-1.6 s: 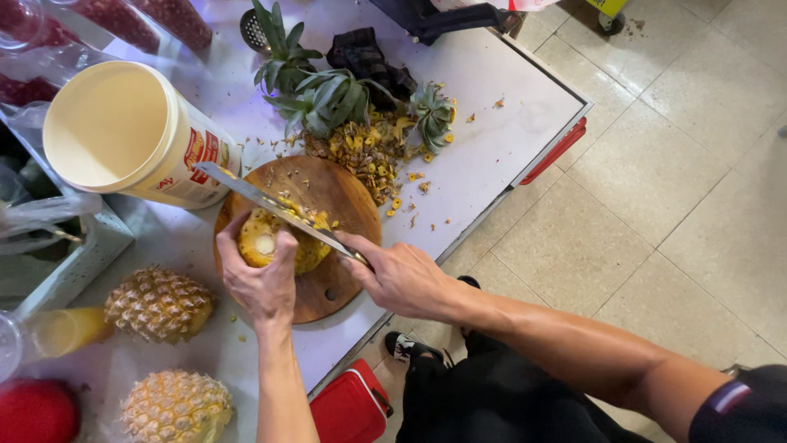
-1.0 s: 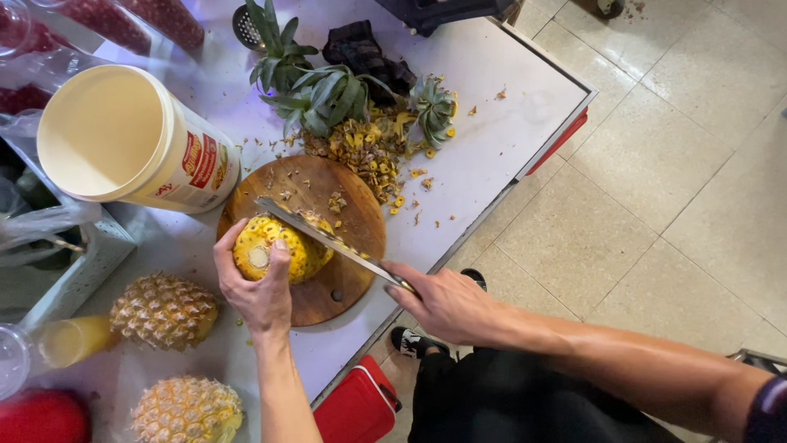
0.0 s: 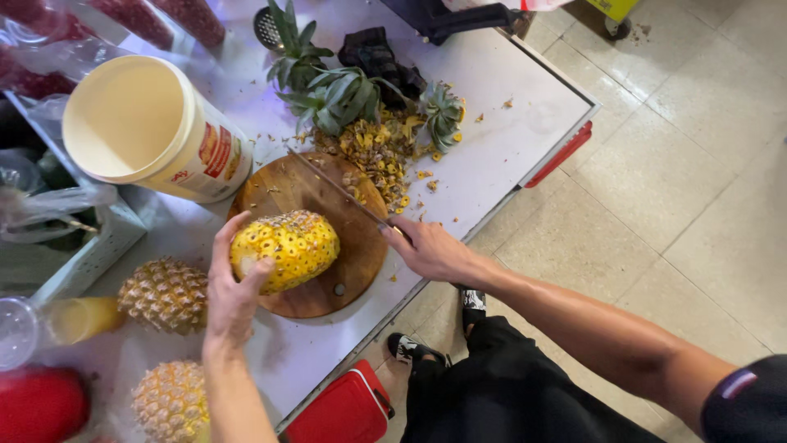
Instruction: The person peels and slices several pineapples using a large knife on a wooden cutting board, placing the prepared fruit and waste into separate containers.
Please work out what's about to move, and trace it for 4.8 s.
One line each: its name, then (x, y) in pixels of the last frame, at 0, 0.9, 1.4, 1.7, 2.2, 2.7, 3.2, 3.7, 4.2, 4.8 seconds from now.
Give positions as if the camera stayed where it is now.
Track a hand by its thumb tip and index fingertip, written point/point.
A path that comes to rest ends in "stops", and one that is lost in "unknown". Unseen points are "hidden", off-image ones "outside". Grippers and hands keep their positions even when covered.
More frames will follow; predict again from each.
large cleaver knife: (344, 194) (321, 224) (326, 224) (301, 204) (334, 219) (328, 201) (327, 199) (342, 205) (326, 218) (301, 192)
peeled pineapple: (285, 250) (290, 215) (288, 217) (284, 212) (287, 220) (286, 216) (279, 225) (285, 222) (300, 211) (293, 212)
left hand: (270, 258)/(244, 218) (286, 202)/(251, 192) (283, 207)/(251, 192) (280, 210)/(252, 192) (284, 209)/(255, 192) (292, 210)/(263, 190) (263, 236)/(240, 209) (273, 224)/(240, 193) (303, 196)/(262, 181) (302, 205)/(261, 185)
right hand: (385, 232)/(386, 225) (387, 283)/(382, 243) (380, 272)/(375, 239) (360, 257)/(356, 224) (380, 262)/(376, 233) (371, 245)/(370, 221) (362, 231)/(369, 237) (380, 245)/(381, 236) (385, 279)/(382, 240) (356, 247)/(355, 214)

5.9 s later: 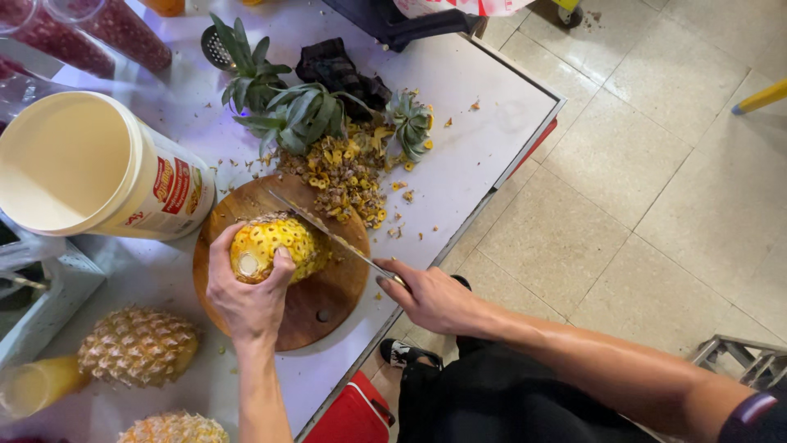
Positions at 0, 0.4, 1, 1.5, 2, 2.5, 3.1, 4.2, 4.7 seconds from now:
large cleaver knife: (334, 237) (336, 206) (293, 239) (309, 261) (306, 252) (285, 234) (333, 251) (305, 242) (301, 271)
peeled pineapple: (278, 249) (276, 256) (283, 243) (279, 240) (275, 246) (274, 259) (269, 261) (266, 262) (271, 248)
left hand: (278, 249)/(239, 225) (270, 276)/(229, 226) (311, 261)/(236, 218) (302, 260)/(237, 230) (300, 272)/(230, 229) (308, 276)/(233, 236) (303, 276)/(236, 240) (290, 290)/(229, 235) (291, 256)/(237, 224)
right hand: (380, 277)/(374, 257) (374, 247)/(375, 248) (363, 293)/(356, 251) (379, 314)/(371, 269) (369, 305)/(358, 266) (350, 283)/(345, 246) (383, 293)/(376, 260) (361, 288)/(357, 258) (381, 324)/(371, 276)

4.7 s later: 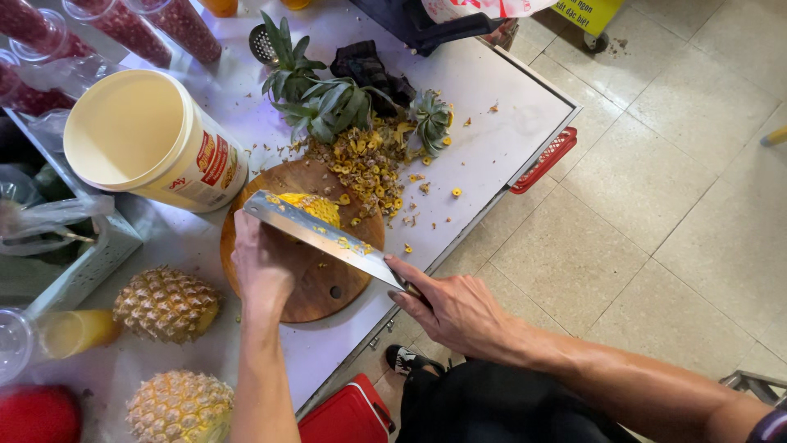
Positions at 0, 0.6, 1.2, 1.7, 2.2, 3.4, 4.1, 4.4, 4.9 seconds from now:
large cleaver knife: (327, 240) (323, 229) (318, 218) (348, 227) (351, 236) (355, 196) (339, 195) (326, 243) (352, 233)
peeled pineapple: (301, 219) (299, 224) (292, 243) (290, 241) (231, 279) (175, 329) (121, 355) (150, 342) (272, 284)
left hand: (319, 229)/(274, 195) (311, 251)/(261, 201) (318, 257)/(265, 212) (314, 263)/(257, 219) (223, 315)/(181, 289) (114, 378)/(133, 349) (39, 418)/(77, 378) (56, 418)/(101, 371) (226, 293)/(234, 277)
right hand: (396, 296)/(391, 253) (384, 280)/(377, 239) (368, 261)/(365, 234) (389, 266)/(386, 249) (392, 267)/(389, 273) (381, 217)/(387, 233) (374, 236)/(380, 230) (363, 278)/(362, 237) (402, 243)/(390, 229)

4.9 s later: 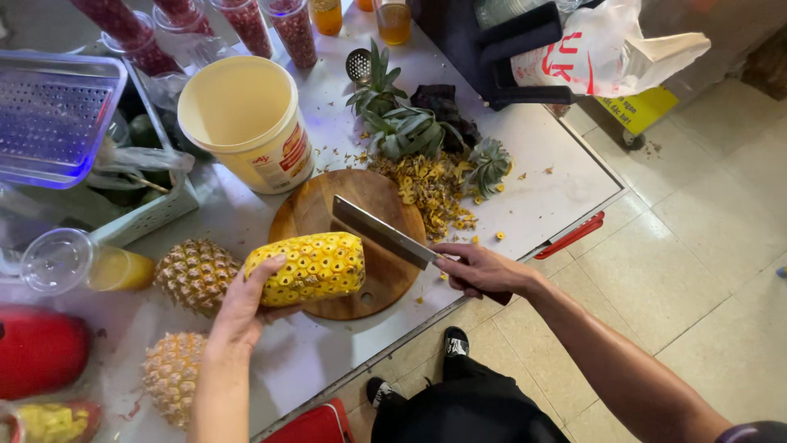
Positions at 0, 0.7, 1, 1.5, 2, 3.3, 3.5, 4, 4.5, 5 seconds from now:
large cleaver knife: (393, 240) (415, 175) (436, 185) (533, 194) (511, 141) (325, 226) (323, 231) (347, 255) (337, 238) (362, 223)
peeled pineapple: (305, 268) (333, 227) (334, 231) (334, 231) (334, 231) (320, 233) (324, 230) (326, 229) (330, 229) (286, 260)
left hand: (276, 260)/(278, 251) (373, 237)/(323, 177) (469, 236)/(480, 187) (457, 211)/(466, 161) (532, 186)/(514, 147) (299, 225)/(284, 223) (304, 224)/(287, 222) (306, 223)/(290, 218) (308, 228)/(289, 221) (262, 269)/(239, 263)
right hand: (439, 259)/(427, 245) (462, 222)/(460, 169) (496, 228)/(494, 159) (585, 231)/(583, 167) (550, 178)/(542, 193) (380, 293)/(379, 277) (371, 298)/(371, 276) (386, 321)/(389, 301) (365, 288)/(371, 282) (401, 252)/(395, 266)

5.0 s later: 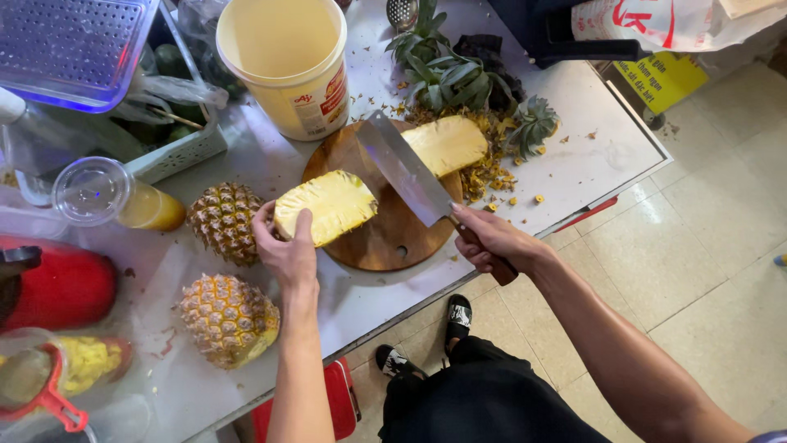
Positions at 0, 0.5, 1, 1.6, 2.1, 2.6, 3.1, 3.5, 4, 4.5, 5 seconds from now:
large cleaver knife: (412, 176) (404, 200) (406, 203) (384, 195) (406, 202) (401, 211) (400, 211) (413, 196) (414, 209) (400, 204) (407, 196)
peeled pineapple: (325, 208) (357, 216) (355, 202) (352, 209) (353, 222) (358, 220) (359, 234) (357, 213) (363, 215) (360, 216) (359, 221)
left hand: (304, 214)/(278, 206) (372, 252)/(315, 200) (334, 233)/(322, 178) (343, 248)/(324, 184) (347, 256)/(322, 197) (345, 247)/(330, 192) (363, 252)/(330, 207) (380, 248)/(316, 194) (392, 240)/(322, 197) (391, 245)/(326, 201) (388, 246)/(326, 199)
right hand: (453, 210)/(441, 225) (444, 249)/(440, 236) (453, 250)/(449, 242) (428, 233)/(433, 240) (447, 242)/(444, 235) (446, 256)/(445, 257) (438, 239)/(442, 249) (446, 244)/(444, 238) (449, 256)/(444, 251) (439, 245)/(441, 252) (446, 244)/(442, 236)

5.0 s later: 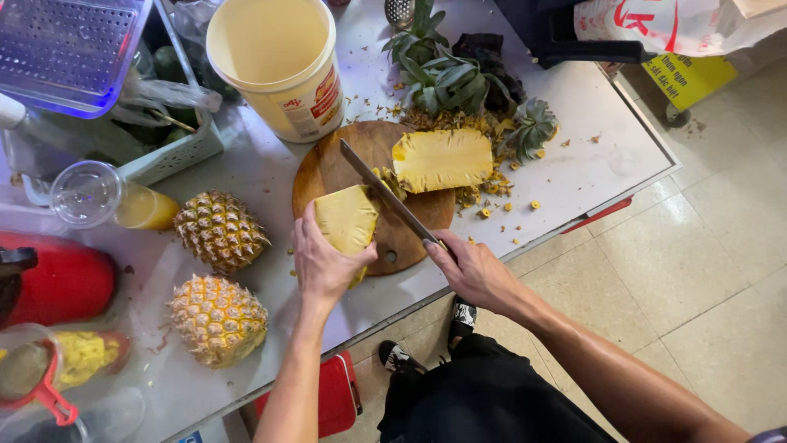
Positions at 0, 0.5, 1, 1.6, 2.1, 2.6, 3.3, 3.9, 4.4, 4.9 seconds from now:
large cleaver knife: (392, 198) (393, 216) (397, 189) (402, 192) (401, 189) (417, 216) (435, 175) (434, 172) (445, 192) (451, 159)
peeled pineapple: (344, 223) (347, 222) (334, 232) (275, 4) (271, 58) stops
peeled pineapple half: (443, 160) (443, 160) (443, 160) (443, 160) (443, 160) (400, 128) (353, 186) (379, 188) (392, 190) (367, 197)
left hand: (374, 247)/(311, 200) (381, 241)/(312, 204) (360, 253)/(310, 200) (278, 54)/outside (403, 90)/(391, 49) (427, 125)/(375, 55) (357, 212)/(292, 198) (409, 214)/(346, 167) (417, 220)/(357, 169) (375, 235)/(358, 164)
right hand: (430, 248)/(428, 238) (429, 263)/(427, 260) (427, 236)/(433, 241) (436, 234)/(445, 244) (439, 234)/(440, 236) (452, 243)/(446, 241) (461, 222)/(463, 212) (463, 223)/(461, 213) (473, 238)/(470, 233) (477, 207)/(480, 220)

